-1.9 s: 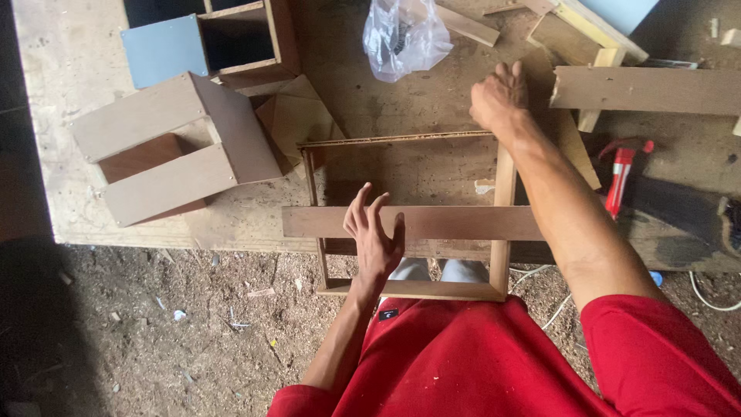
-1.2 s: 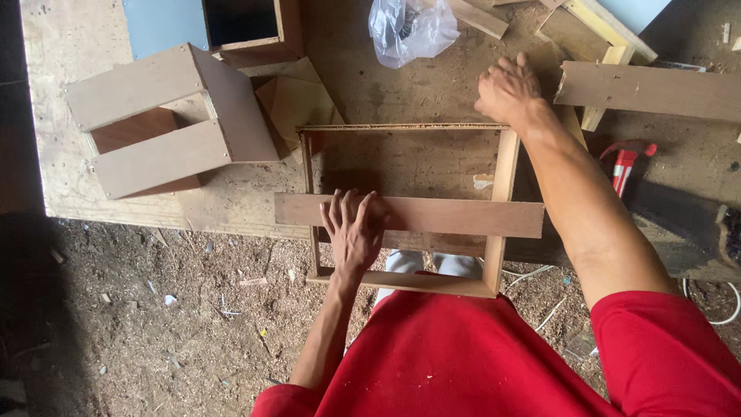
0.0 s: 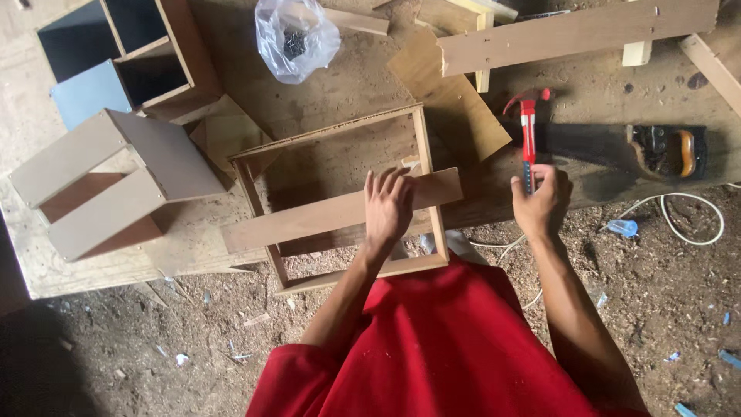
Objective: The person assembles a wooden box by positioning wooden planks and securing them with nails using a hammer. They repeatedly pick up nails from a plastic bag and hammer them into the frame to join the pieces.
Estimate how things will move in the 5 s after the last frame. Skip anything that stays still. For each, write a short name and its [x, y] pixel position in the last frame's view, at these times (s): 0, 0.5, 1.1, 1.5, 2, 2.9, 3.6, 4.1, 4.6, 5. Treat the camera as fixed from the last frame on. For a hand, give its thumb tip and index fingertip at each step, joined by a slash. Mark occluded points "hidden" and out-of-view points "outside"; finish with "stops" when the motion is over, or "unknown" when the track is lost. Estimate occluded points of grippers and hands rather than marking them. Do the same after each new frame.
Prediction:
red claw hammer: [529, 145] [527, 144] [518, 152] [520, 184] [469, 218] [466, 222] [477, 222] [468, 208] [486, 212] [462, 209]
left hand: [415, 190]/[413, 185] [421, 188]/[418, 180] [425, 189]/[423, 182] [425, 190]/[423, 182] [425, 197]/[425, 183] [425, 199]/[425, 182] [399, 184]/[394, 179] stops
right hand: [513, 182]/[530, 172] [517, 180]/[534, 174] [513, 189]/[526, 185] [509, 215]/[508, 215] [476, 240]/[490, 245] [471, 239]/[483, 242] [473, 238]/[479, 233] [472, 233]/[476, 232] [476, 236]/[478, 247] [466, 229]/[473, 232]

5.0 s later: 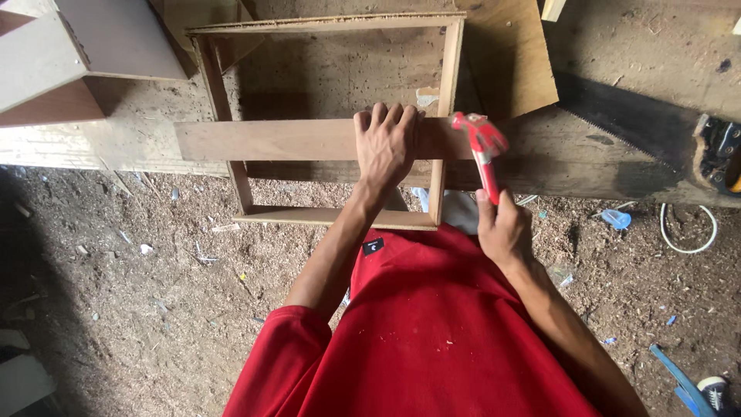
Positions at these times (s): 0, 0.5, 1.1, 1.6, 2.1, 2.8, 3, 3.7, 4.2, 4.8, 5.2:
red claw hammer: [486, 169] [510, 192] [497, 171] [488, 170] [527, 159] [535, 162] [548, 163] [533, 191] [471, 232] [483, 207] [495, 191]
long thin plywood plank: [331, 139] [334, 134] [331, 136] [332, 137] [343, 144] [332, 163] [334, 166] [336, 151] [337, 150] [342, 141] [342, 141]
left hand: [419, 119]/[413, 114] [415, 127]/[413, 114] [418, 124]/[413, 115] [419, 120]/[412, 113] [424, 121]/[415, 116] [431, 184]/[425, 161] [433, 186]/[432, 163] [438, 166]/[430, 147] [434, 159]/[427, 142] [437, 136]/[430, 131] [434, 131]/[427, 128]
right hand: [483, 193]/[489, 198] [484, 204]/[494, 196] [487, 203]/[498, 202] [493, 191]/[506, 200] [511, 185]/[514, 194] [517, 191]/[512, 205] [524, 195]/[519, 208] [511, 215]/[511, 228] [478, 247]/[485, 250] [481, 228]/[488, 227] [490, 217]/[495, 224]

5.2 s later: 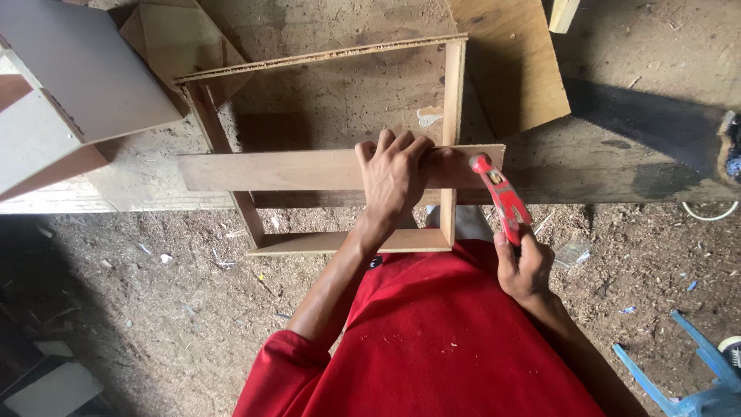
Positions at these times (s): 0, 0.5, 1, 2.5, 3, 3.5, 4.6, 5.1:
red claw hammer: [505, 206] [500, 205] [492, 185] [517, 182] [516, 181] [517, 176] [485, 156] [427, 75]
long thin plywood plank: [342, 169] [341, 164] [336, 158] [327, 158] [326, 148] [329, 154] [329, 166] [329, 166]
left hand: [439, 155]/[431, 150] [445, 150]/[429, 151] [439, 143]/[426, 145] [435, 142]/[419, 138] [428, 138]/[418, 131] [433, 143]/[419, 137] outside outside
right hand: [500, 235]/[506, 240] [492, 238]/[499, 236] [495, 216]/[502, 223] [517, 214]/[526, 221] [513, 215]/[522, 226] [514, 212]/[523, 219] [479, 185]/[496, 197] [422, 109]/[440, 119]

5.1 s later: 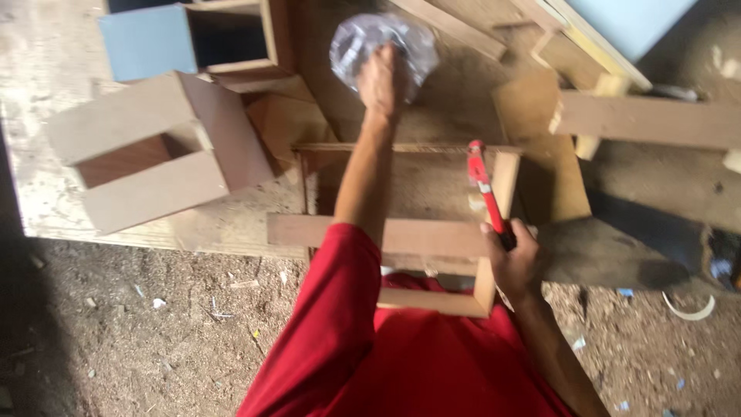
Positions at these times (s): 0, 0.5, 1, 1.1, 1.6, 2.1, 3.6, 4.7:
red claw hammer: [490, 199] [477, 183] [478, 174] [479, 177] [507, 209] [534, 274] [556, 281] [523, 301]
small metal nail: hidden hidden hidden hidden hidden [503, 282] [500, 270] [492, 262]
left hand: [387, 58]/[386, 32] [396, 67]/[384, 60] [380, 62]/[380, 70] [383, 74]/[383, 75] [425, 199]/[436, 182] [499, 284]/[501, 280] [494, 274]/[499, 268] [489, 267]/[491, 261]
right hand: [486, 224]/[496, 231] [473, 208]/[486, 219] [473, 202]/[483, 212] [474, 201]/[485, 215] [499, 234]/[507, 246] [516, 295]/[521, 300] [520, 302]/[537, 301] [524, 326]/[529, 324]

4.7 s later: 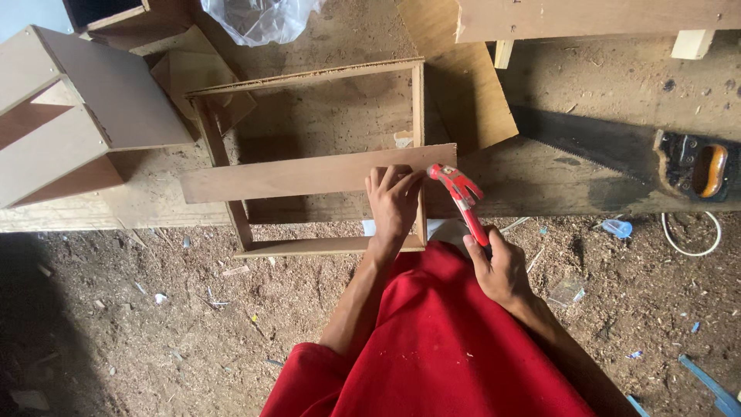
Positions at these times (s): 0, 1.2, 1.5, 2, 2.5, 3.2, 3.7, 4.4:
red claw hammer: [468, 213] [461, 216] [480, 206] [489, 204] [477, 191] [524, 170] [507, 138] [530, 124]
long thin plywood plank: [321, 173] [321, 172] [322, 172] [321, 169] [322, 168] [320, 170] [327, 166] [341, 166]
left hand: [423, 180]/[422, 172] [422, 180]/[424, 170] [425, 193]/[415, 151] [421, 185]/[405, 140] [422, 183]/[406, 140] [400, 186]/[379, 145] [426, 180]/[404, 179] [353, 195]/[334, 188]
right hand: [470, 238]/[478, 238] [465, 241]/[475, 246] [472, 236]/[482, 235] [475, 233]/[486, 227] [477, 223]/[490, 217] [509, 211]/[514, 221] [465, 179]/[482, 178] [463, 162]/[484, 159]

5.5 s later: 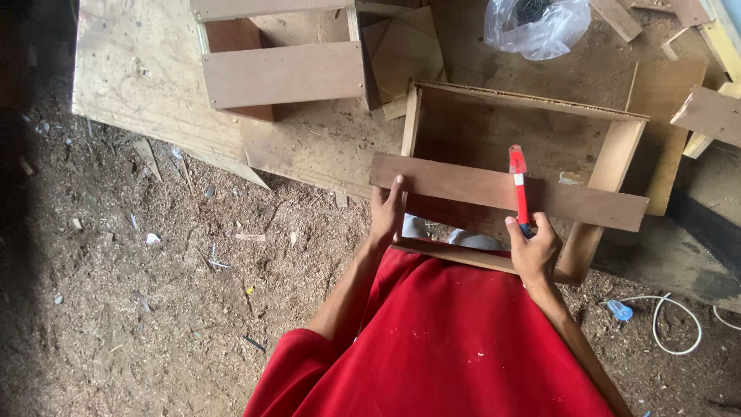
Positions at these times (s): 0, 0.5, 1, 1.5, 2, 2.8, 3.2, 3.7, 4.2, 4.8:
red claw hammer: [521, 199] [539, 202] [538, 198] [514, 244] stops
clear plastic bag of nails: [536, 24] [536, 24] [536, 24] [506, 44] [505, 57] [505, 84] [505, 82] [510, 87] [547, 52] [547, 45]
left hand: [398, 181]/[396, 174] [389, 183]/[376, 181] [444, 172]/[443, 155] [502, 93]/[510, 72] [482, 80]/[506, 24] [500, 79]/[511, 60] [507, 74]/[508, 70] [513, 72]/[512, 64] [509, 72]/[508, 67] [425, 182]/[423, 165]
right hand: [509, 218]/[522, 222] [520, 220]/[534, 231] [536, 206]/[558, 205] [516, 85]/[513, 62] [513, 98]/[537, 45] [534, 88]/[524, 74] [536, 93]/[524, 86] [530, 94]/[525, 89] [574, 53]/[583, 53] [443, 172]/[442, 158]

